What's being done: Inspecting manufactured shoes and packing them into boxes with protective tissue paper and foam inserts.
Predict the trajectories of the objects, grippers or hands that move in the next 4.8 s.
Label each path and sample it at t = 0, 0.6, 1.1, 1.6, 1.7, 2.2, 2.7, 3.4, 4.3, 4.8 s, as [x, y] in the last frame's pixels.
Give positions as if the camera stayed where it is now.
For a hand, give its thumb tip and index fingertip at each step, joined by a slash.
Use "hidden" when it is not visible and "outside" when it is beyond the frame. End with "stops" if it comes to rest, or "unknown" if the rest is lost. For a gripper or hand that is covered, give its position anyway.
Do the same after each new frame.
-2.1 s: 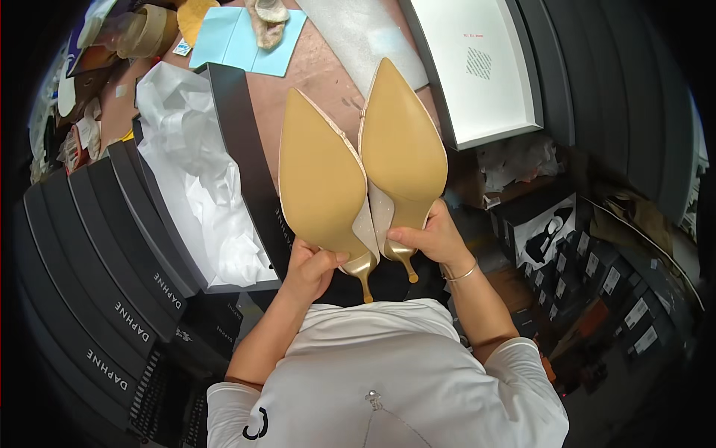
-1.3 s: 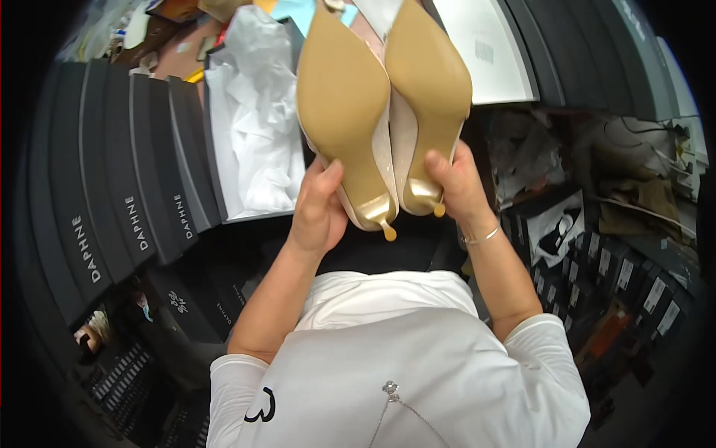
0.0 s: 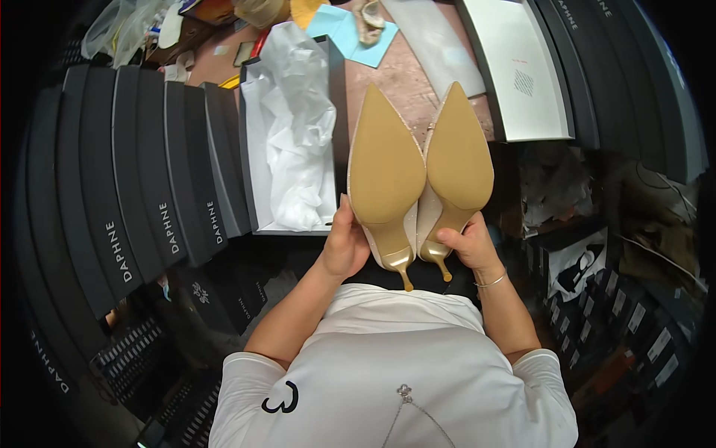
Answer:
beige pointed high-heel shoe: [386, 179] [331, 205] [247, 283] [232, 223] [242, 159] [281, 112] [268, 125] [240, 130] [238, 180] [266, 165]
beige pointed high-heel shoe: [456, 174] [410, 176] [261, 245] [265, 186] [299, 119] [345, 89] [323, 93] [286, 98] [290, 83] [290, 83]
open shoebox with tissue paper: [293, 140] [293, 140] [293, 140] [293, 140] [293, 140] [308, 144] [317, 147] [320, 152] [285, 136] [285, 136]
left hand: [337, 200]/[380, 184] [302, 212]/[338, 194] [242, 290]/[237, 256] [239, 214]/[250, 170] [251, 159]/[275, 119] [275, 92]/[304, 74] [249, 108]/[274, 90] [247, 122]/[274, 100] [232, 155]/[249, 135] [211, 149]/[257, 108]
right hand: [436, 231]/[432, 209] [405, 247]/[393, 220] [304, 282]/[290, 243] [354, 234]/[347, 228] [363, 227]/[359, 221] [370, 197]/[365, 201] [370, 194]/[365, 198] [369, 193]/[365, 197] [373, 210]/[360, 176] [309, 217]/[301, 173]

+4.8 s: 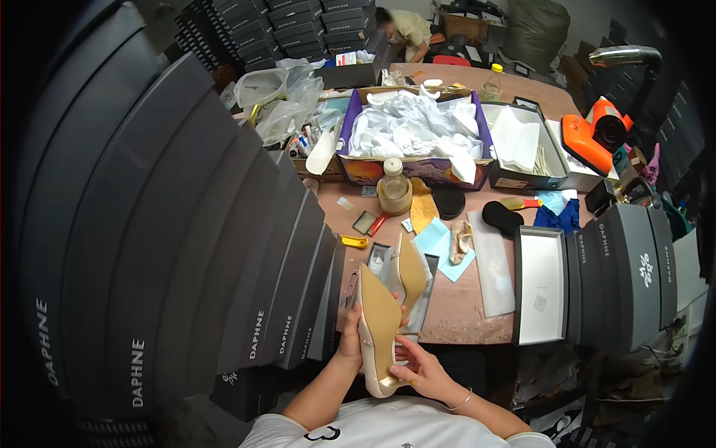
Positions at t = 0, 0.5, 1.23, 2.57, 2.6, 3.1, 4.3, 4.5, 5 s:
beige pointed high-heel shoe: [379, 327] [374, 299] [366, 297] [412, 381] [413, 377] [379, 357] [377, 349] [363, 345] [378, 358]
white wiping cloth: hidden hidden hidden [450, 339] [450, 340] [445, 344] [422, 326] [418, 335] [433, 345]
left hand: [351, 301]/[380, 283] [348, 279]/[389, 270] [340, 274]/[380, 266] [401, 380]/[432, 338] [405, 376]/[431, 335] [349, 331]/[404, 324] [358, 306]/[411, 307] [341, 302]/[393, 298] [364, 319]/[405, 320]
right hand: [391, 368]/[391, 338] [406, 290]/[406, 267] [396, 281]/[399, 263] [438, 313]/[444, 320] [435, 315]/[441, 323] [458, 331]/[455, 315] [418, 340]/[429, 319] [444, 322]/[427, 320] [455, 328]/[440, 320]

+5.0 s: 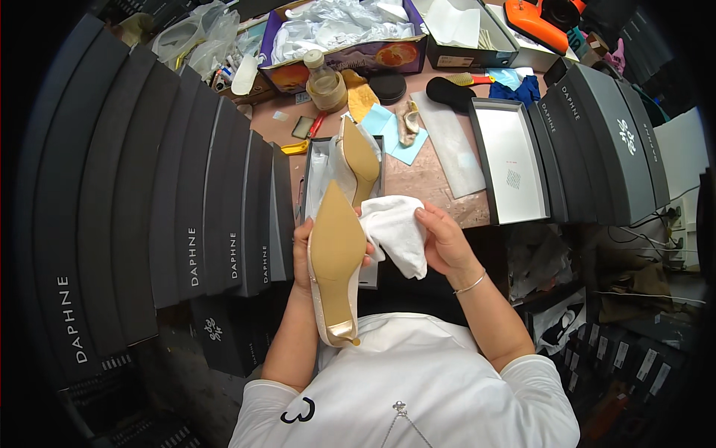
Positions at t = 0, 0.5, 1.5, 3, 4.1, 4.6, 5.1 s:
beige pointed high-heel shoe: [337, 260] [317, 257] [343, 247] [317, 216] [343, 250] [332, 246] [359, 291]
white wiping cloth: [395, 232] [361, 241] [410, 218] [336, 60] [386, 72] [324, 51] [370, 267]
clear bottle with white cap: [321, 77] [321, 77] [321, 77] [325, 78] [352, 59] [324, 76] [319, 79]
left hand: [307, 215]/[357, 210] [274, 228]/[322, 203] [315, 205]/[362, 200] [284, 186]/[333, 176] [314, 217]/[362, 205] [305, 211]/[348, 198] [345, 251]/[378, 238]
right hand: [416, 208]/[397, 203] [375, 298]/[371, 294] [400, 181]/[395, 181] [338, 67]/[328, 46] [390, 45]/[402, 33] [324, 54]/[324, 46] [377, 274]/[374, 263]

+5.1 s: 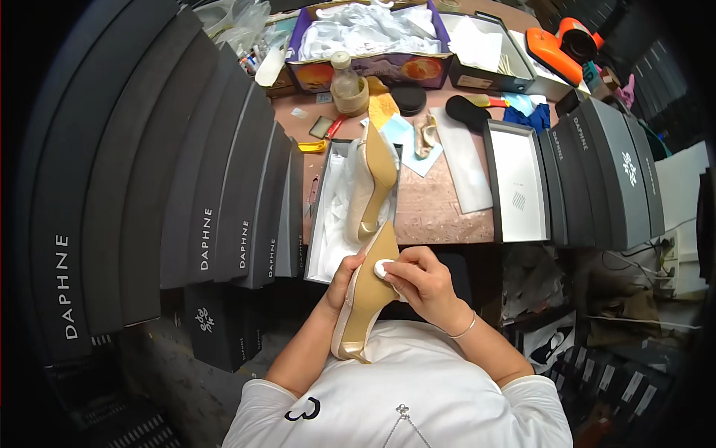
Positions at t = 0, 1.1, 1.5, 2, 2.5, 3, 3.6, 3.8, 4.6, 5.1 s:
beige pointed high-heel shoe: [367, 293] [365, 301] [355, 304] [354, 296] [351, 294] [352, 291] [354, 289] [356, 292] [353, 287] [350, 299]
white wiping cloth: [384, 270] [372, 229] hidden hidden hidden hidden [409, 247] [409, 249] [342, 301] [348, 284]
left hand: [358, 252]/[390, 243] [349, 267]/[386, 270] [337, 259]/[369, 256] [335, 259]/[377, 266] [331, 255]/[375, 250] [332, 257]/[368, 256] [331, 258]/[368, 251] [334, 259]/[370, 252] [329, 259]/[366, 246] [326, 257]/[363, 250]
right hand: [390, 277]/[389, 266] [372, 272]/[376, 265] [357, 291]/[357, 287] [370, 274]/[373, 270] [376, 289]/[380, 284] [355, 281]/[360, 278] [405, 203]/[396, 216] [410, 203]/[398, 218] [356, 309]/[358, 309] [357, 296]/[361, 289]

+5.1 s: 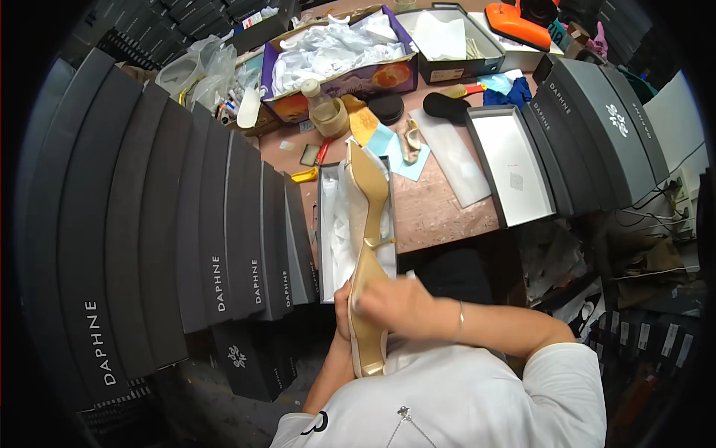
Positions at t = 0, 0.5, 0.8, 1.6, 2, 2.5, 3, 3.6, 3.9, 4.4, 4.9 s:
beige pointed high-heel shoe: [367, 314] [376, 308] [370, 302] [432, 176] stops
beige pointed high-heel shoe: [368, 193] [368, 193] [368, 193] [375, 185] [361, 195] [407, 302] [394, 306] [380, 307] stops
white wiping cloth: [358, 300] [388, 218] [422, 276] [483, 206] [467, 223] [410, 220] [402, 289] hidden hidden hidden [409, 246]
left hand: [336, 278]/[370, 264] [349, 275]/[389, 254] [340, 275]/[379, 248] [384, 179]/[351, 147] [368, 216]/[355, 198] [379, 302]/[393, 262] [382, 254]/[404, 240] [360, 265]/[384, 253] [357, 264]/[379, 247] [360, 267]/[378, 249] [361, 266]/[382, 244]
right hand: [369, 310]/[371, 303] [390, 226]/[396, 221] [409, 263]/[413, 261] [487, 175]/[482, 183] [467, 185]/[462, 191] [392, 207]/[393, 211] [401, 296]/[402, 289] [390, 311]/[367, 297] [380, 292]/[354, 269] [371, 303]/[341, 291] [396, 209]/[389, 189]

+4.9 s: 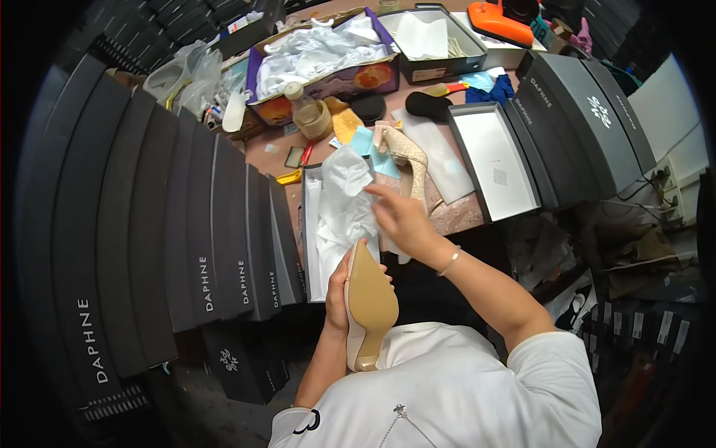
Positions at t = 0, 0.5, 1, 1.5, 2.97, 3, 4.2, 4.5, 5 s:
beige pointed high-heel shoe: [368, 305] [372, 314] [371, 304] [368, 301] [344, 279] [342, 275] [348, 272] [342, 270] [362, 294]
white wiping cloth: [392, 244] [396, 259] [401, 275] [406, 292] [346, 133] [334, 119] [363, 97] [301, 94] [380, 279]
clear bottle with white cap: [305, 109] [305, 109] [305, 109] [305, 109] [305, 109] [305, 109] [329, 94] [302, 110] [297, 107]
left hand: [345, 266]/[365, 244] [342, 266]/[365, 249] [346, 259]/[370, 244] [348, 263]/[370, 249] [311, 244]/[333, 222] [307, 240]/[328, 218] [320, 237]/[338, 219] [309, 235]/[327, 215] [332, 250]/[355, 229]
right hand: [377, 208]/[369, 189] [370, 261]/[351, 240] [377, 304]/[354, 291] [354, 290]/[330, 276] [340, 130]/[332, 121] [329, 111]/[322, 102] [363, 74]/[372, 66] [300, 98]/[297, 83] [379, 286]/[382, 276]

